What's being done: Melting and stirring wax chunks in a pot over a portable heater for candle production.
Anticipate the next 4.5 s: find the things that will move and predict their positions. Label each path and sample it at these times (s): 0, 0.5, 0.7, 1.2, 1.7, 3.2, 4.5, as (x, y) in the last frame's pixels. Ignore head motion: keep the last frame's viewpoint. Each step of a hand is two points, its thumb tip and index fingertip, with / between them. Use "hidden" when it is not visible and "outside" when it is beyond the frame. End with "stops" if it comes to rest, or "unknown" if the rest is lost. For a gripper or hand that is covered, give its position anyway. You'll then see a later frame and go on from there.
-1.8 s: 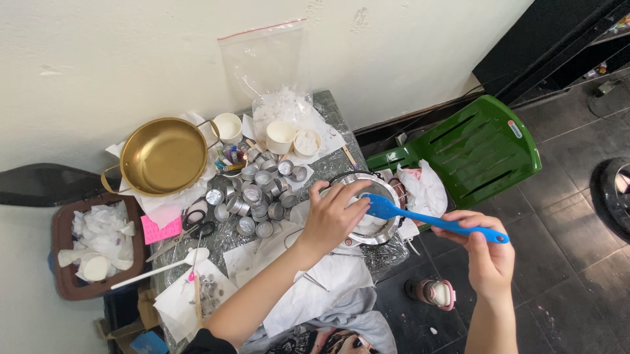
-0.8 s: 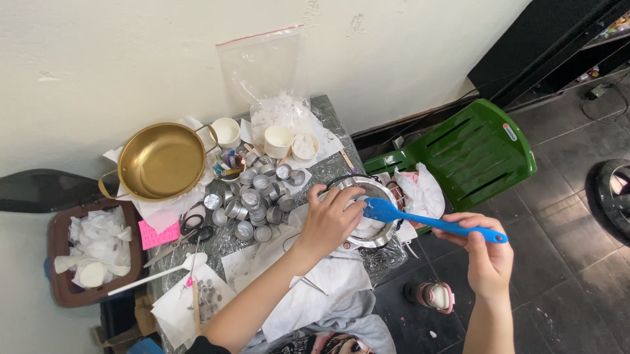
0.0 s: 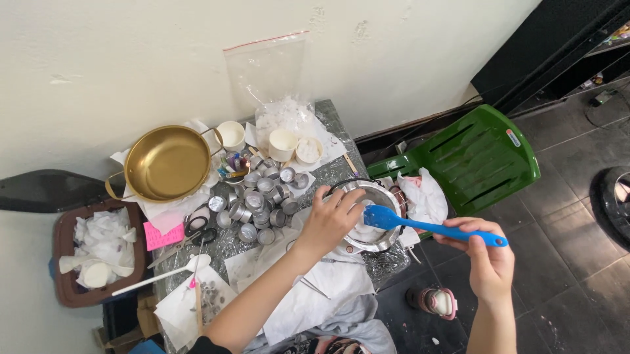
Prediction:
left hand: (353, 214)/(358, 208) (365, 221)/(368, 213) (372, 222)/(371, 216) (369, 222)/(369, 217) (366, 223)/(367, 219) (366, 223)/(365, 220) (333, 237)/(330, 221)
right hand: (475, 235)/(465, 227) (477, 239)/(467, 230) (478, 239)/(468, 230) (475, 240)/(464, 231) (473, 238)/(462, 231) (471, 238)/(462, 230) (446, 225)/(438, 219)

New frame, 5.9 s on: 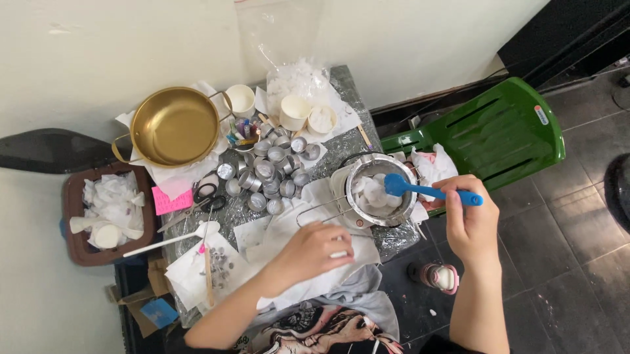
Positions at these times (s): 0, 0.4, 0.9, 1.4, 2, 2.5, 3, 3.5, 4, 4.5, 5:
blue silicone spatula: (431, 192) (455, 201) (449, 192) (450, 176) (427, 170) (419, 193) (418, 201) (440, 192) (419, 186) (401, 180) (399, 177)
left hand: (352, 262)/(345, 258) (364, 192)/(367, 188) (330, 227)/(322, 195) (342, 220)/(324, 212) (342, 218)/(324, 213) stops
right hand: (451, 189)/(445, 188) (483, 203)/(479, 198) (473, 185)/(469, 183) (479, 164)/(471, 163) (445, 155)/(439, 157) (428, 180)/(428, 182) (437, 186)/(437, 188) (480, 186)/(471, 184) (438, 170)/(437, 172) (412, 157)/(413, 162) (406, 153)/(408, 160)

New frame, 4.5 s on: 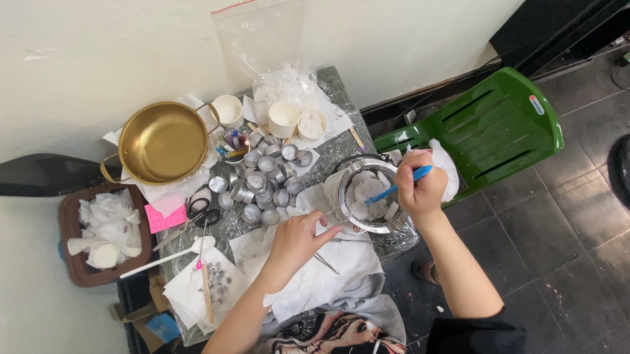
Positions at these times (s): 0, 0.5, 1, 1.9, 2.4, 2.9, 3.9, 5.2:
blue silicone spatula: (394, 188) (393, 184) (434, 193) (387, 193) (377, 194) (390, 194) (384, 192) (412, 194)
right hand: (403, 164)/(405, 169) (398, 160)/(401, 166) (482, 178)/(471, 183) (404, 170)/(401, 181) (378, 177)/(380, 183) (400, 178)/(397, 188) (393, 171)/(390, 180) (433, 175)/(421, 183)

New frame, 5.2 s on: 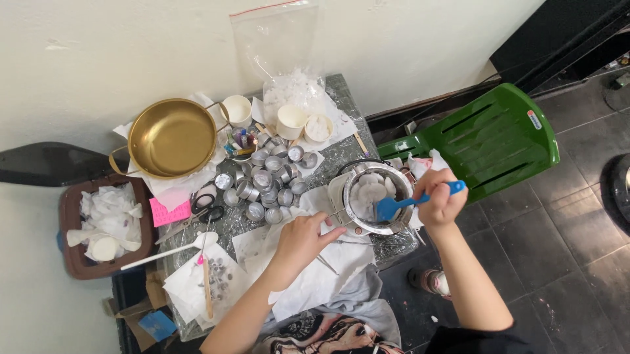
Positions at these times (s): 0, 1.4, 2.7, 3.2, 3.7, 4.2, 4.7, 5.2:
blue silicone spatula: (417, 200) (405, 181) (413, 189) (415, 192) (398, 211) (415, 219) (404, 195) (397, 193)
right hand: (439, 181)/(427, 189) (426, 164)/(419, 169) (426, 181)/(433, 192) (440, 181)/(437, 195) (403, 220)/(411, 223) (426, 232)/(422, 232) (424, 199)/(414, 205) (417, 184)/(407, 198)

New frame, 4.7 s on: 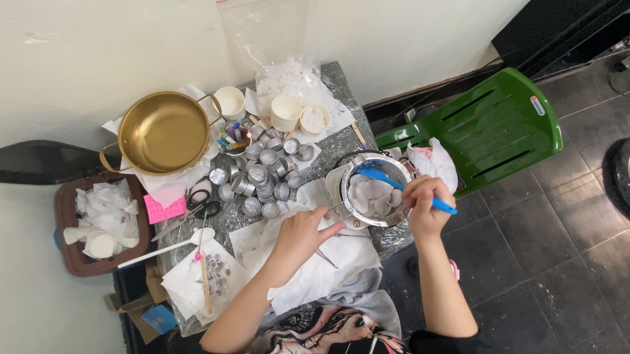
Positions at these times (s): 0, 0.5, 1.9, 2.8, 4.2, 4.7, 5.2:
blue silicone spatula: (404, 188) (397, 186) (404, 205) (418, 196) (422, 190) (422, 188) (396, 181)
right hand: (424, 193)/(414, 197) (417, 176)/(407, 191) (445, 186)/(427, 206) (429, 175)/(423, 199) (441, 164)/(432, 188) (458, 175)/(437, 189) (401, 156)/(400, 179)

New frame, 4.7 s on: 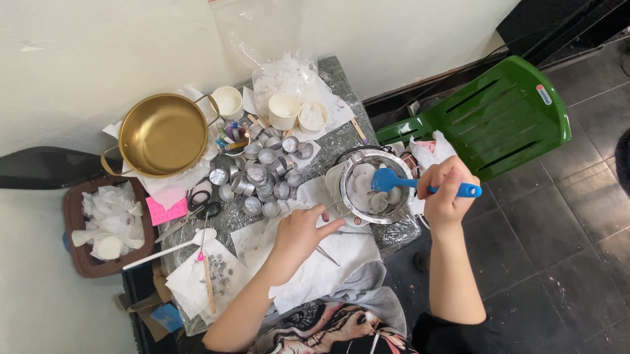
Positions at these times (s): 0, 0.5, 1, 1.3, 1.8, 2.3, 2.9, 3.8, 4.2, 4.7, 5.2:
blue silicone spatula: (421, 185) (394, 178) (415, 186) (401, 191) (388, 191) (403, 167) (393, 188) (449, 217) (439, 218) (444, 223) (410, 215)
left hand: (342, 225)/(323, 222) (342, 226)/(323, 224) (341, 226)/(322, 223) (341, 227)/(322, 224) (341, 226)/(322, 223) (342, 227)/(322, 224) (341, 226)/(320, 222) (283, 243)/(279, 240) stops
right hand: (457, 170)/(437, 185) (398, 153)/(398, 176) (436, 167)/(426, 191) (420, 168)/(410, 188) (392, 166)/(394, 187) (404, 141)/(414, 159) (395, 180)/(403, 190) (498, 225)/(488, 224) (487, 224)/(474, 225) (489, 241)/(479, 234) (437, 221)/(430, 206)

